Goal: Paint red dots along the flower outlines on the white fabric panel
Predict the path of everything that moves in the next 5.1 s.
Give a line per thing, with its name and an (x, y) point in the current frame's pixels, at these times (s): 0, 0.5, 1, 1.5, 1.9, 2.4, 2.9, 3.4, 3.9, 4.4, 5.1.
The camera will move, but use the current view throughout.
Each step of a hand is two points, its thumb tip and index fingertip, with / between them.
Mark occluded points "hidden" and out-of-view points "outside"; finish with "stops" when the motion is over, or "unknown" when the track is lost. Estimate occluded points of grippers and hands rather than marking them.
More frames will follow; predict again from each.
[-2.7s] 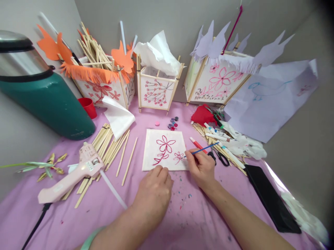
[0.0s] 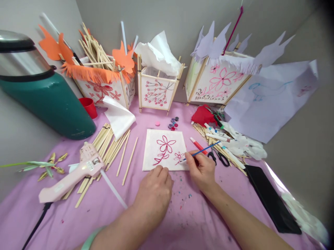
thin blue paintbrush: (199, 152) (204, 150) (199, 151) (197, 152) (198, 152) (216, 130) (200, 118) (192, 122) (190, 122) (210, 143) (205, 145)
left hand: (170, 181)/(169, 183) (170, 182)/(169, 184) (170, 182)/(169, 183) (170, 182)/(169, 184) (170, 182)/(169, 184) (184, 201)/(183, 203) (170, 183)/(174, 180) (170, 183)/(174, 176) (170, 183)/(174, 180) stops
right hand: (186, 155)/(186, 161) (190, 154)/(189, 158) (187, 155)/(186, 159) (184, 157)/(184, 162) (186, 155)/(186, 161) (200, 132)/(197, 133) (188, 120)/(186, 124) (182, 124)/(180, 126) (183, 123)/(180, 125) (198, 144)/(197, 147) (192, 149)/(192, 154)

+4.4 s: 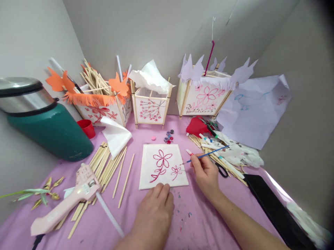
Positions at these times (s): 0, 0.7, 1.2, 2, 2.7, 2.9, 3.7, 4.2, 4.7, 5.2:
thin blue paintbrush: (204, 156) (200, 158) (197, 159) (198, 160) (198, 160) (197, 160) stops
right hand: (192, 157)/(192, 160) (187, 163)/(188, 168) (186, 164)/(188, 170) (187, 163)/(190, 171) (189, 163)/(191, 170) (188, 164)/(191, 172) (185, 164)/(187, 172) (184, 163)/(185, 170) (184, 164)/(186, 172) (186, 164)/(188, 172)

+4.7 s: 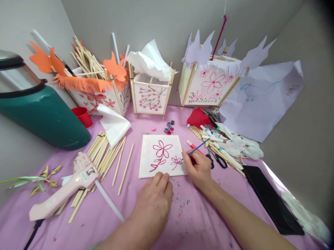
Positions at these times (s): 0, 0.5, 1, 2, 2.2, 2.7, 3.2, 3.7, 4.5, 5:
thin blue paintbrush: (194, 150) (196, 151) (197, 150) (198, 149) (196, 149) (196, 149) (197, 149) (196, 150) (197, 148) (194, 125)
right hand: (184, 155)/(186, 162) (186, 154)/(188, 162) (188, 154)/(190, 161) (186, 152)/(187, 159) (186, 153)/(187, 160) (187, 152)/(188, 159) (187, 152)/(187, 156) (185, 153)/(185, 157) (187, 151)/(188, 157) (182, 128)/(181, 132)

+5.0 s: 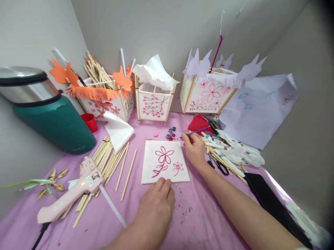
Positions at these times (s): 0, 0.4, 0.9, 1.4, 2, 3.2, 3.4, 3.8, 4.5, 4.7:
thin blue paintbrush: (195, 132) (184, 131) (204, 143) (201, 153) (200, 154) (199, 156) (199, 156) (198, 155) (197, 134) (190, 130)
right hand: (184, 135)/(183, 138) (176, 134)/(175, 136) (192, 146)/(191, 149) (192, 156)/(191, 160) (191, 156)/(191, 159) (189, 160)/(189, 165) (188, 160)/(188, 164) (188, 159)/(188, 163) (186, 136)/(184, 139) (181, 132)/(179, 135)

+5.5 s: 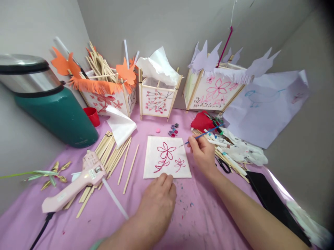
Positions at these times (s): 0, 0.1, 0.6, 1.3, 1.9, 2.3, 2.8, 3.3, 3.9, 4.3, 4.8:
thin blue paintbrush: (199, 137) (201, 145) (200, 152) (197, 154) (194, 154) (193, 154) (192, 153) (193, 153) (196, 153) (193, 153) (192, 154)
right hand: (191, 139)/(189, 141) (191, 148)/(190, 151) (189, 157)/(189, 161) (186, 158)/(187, 163) (184, 159)/(185, 165) (183, 159)/(184, 165) (182, 159)/(183, 165) (183, 157)/(185, 164) (186, 158)/(185, 162) (184, 158)/(184, 164) (182, 159)/(182, 164)

